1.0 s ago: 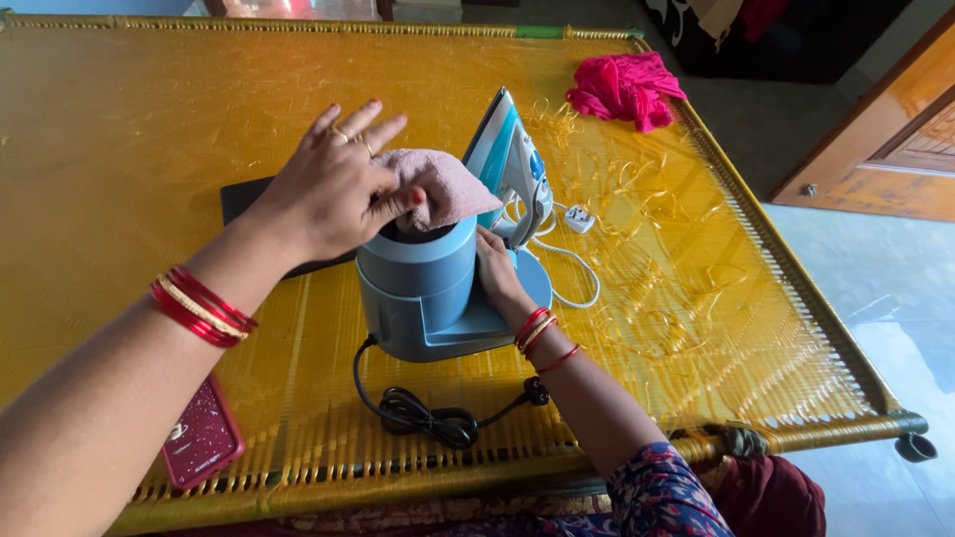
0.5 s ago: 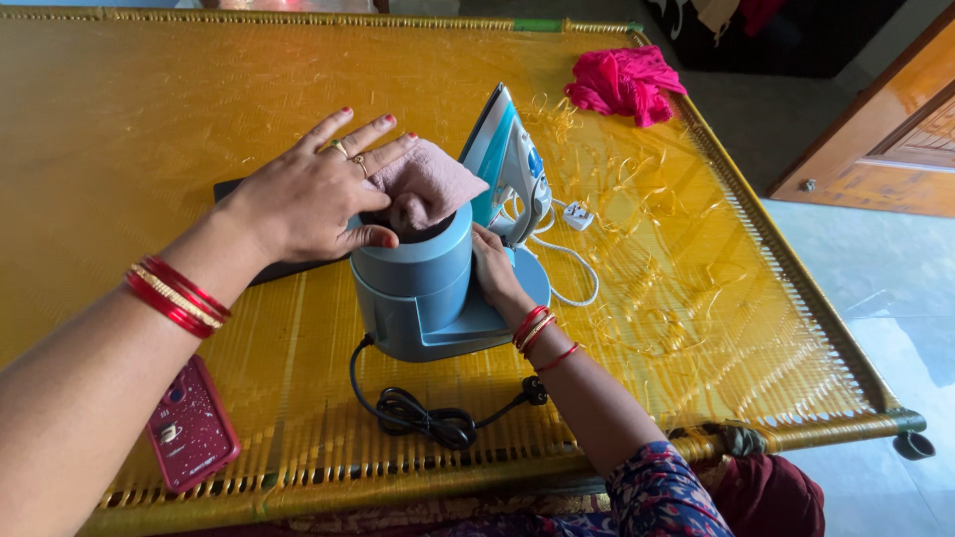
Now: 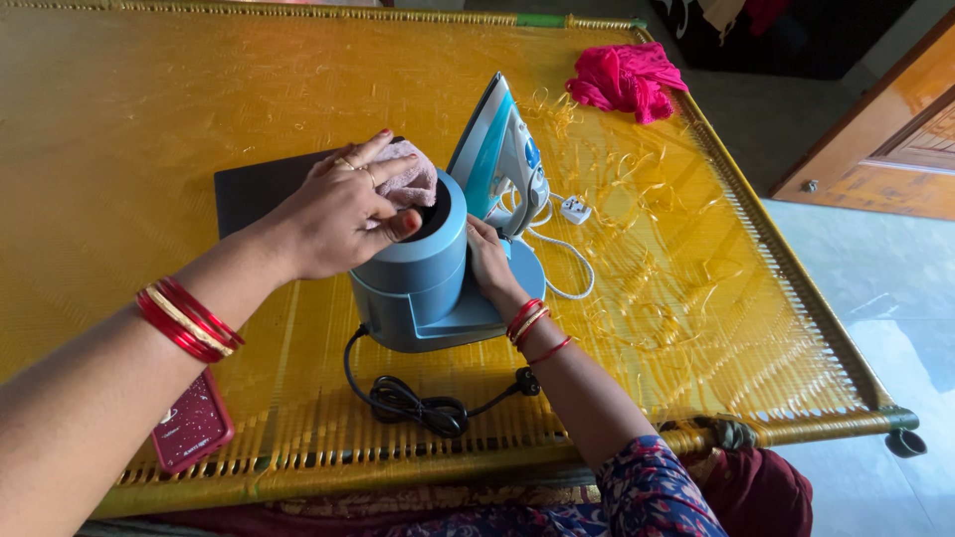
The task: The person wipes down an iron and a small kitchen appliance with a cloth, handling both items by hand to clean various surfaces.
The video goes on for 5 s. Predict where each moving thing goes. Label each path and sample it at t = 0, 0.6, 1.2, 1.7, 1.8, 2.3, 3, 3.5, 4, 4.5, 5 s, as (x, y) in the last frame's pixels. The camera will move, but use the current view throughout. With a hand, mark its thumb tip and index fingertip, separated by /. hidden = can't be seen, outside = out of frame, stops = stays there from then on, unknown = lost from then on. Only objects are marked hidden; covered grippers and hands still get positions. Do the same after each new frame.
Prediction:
pale pink cloth: (406, 175) (405, 177) (411, 172) (413, 175) (420, 179) (412, 221) (435, 205) (438, 187) (432, 143) (361, 161) (473, 181)
left hand: (419, 238)/(405, 231) (403, 257)/(394, 213) (408, 223)/(408, 213) (401, 214)/(402, 217) (415, 217)/(393, 223) (433, 164)/(428, 164) (415, 205)/(412, 205) (435, 165)/(403, 165) (433, 161)/(401, 164) (373, 175)/(352, 174) (461, 178)/(462, 188)

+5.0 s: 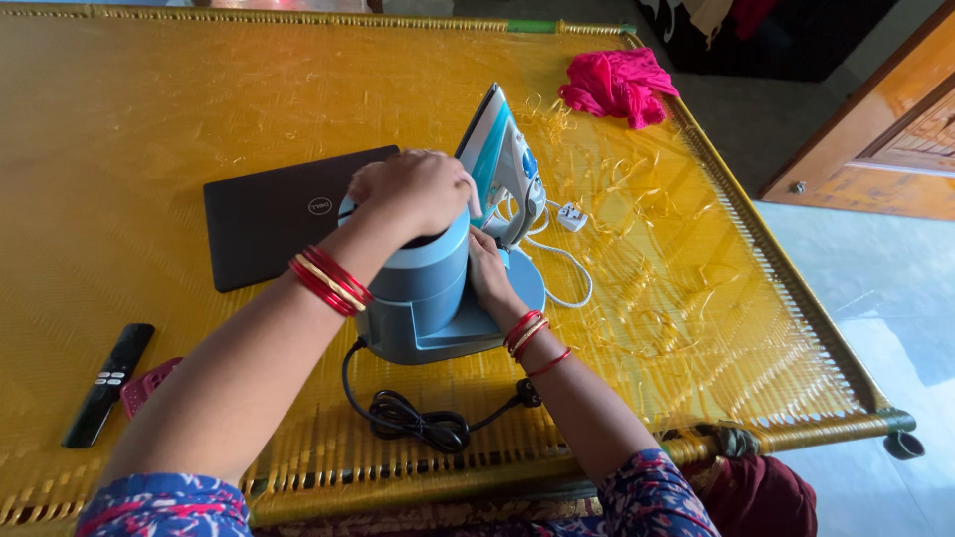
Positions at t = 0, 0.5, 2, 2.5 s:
pale pink cloth: (469, 194) (417, 234) hidden (363, 196)
left hand: (456, 192)/(457, 201) (451, 296)/(469, 269) (327, 260)/(360, 252) (357, 217)/(350, 186)

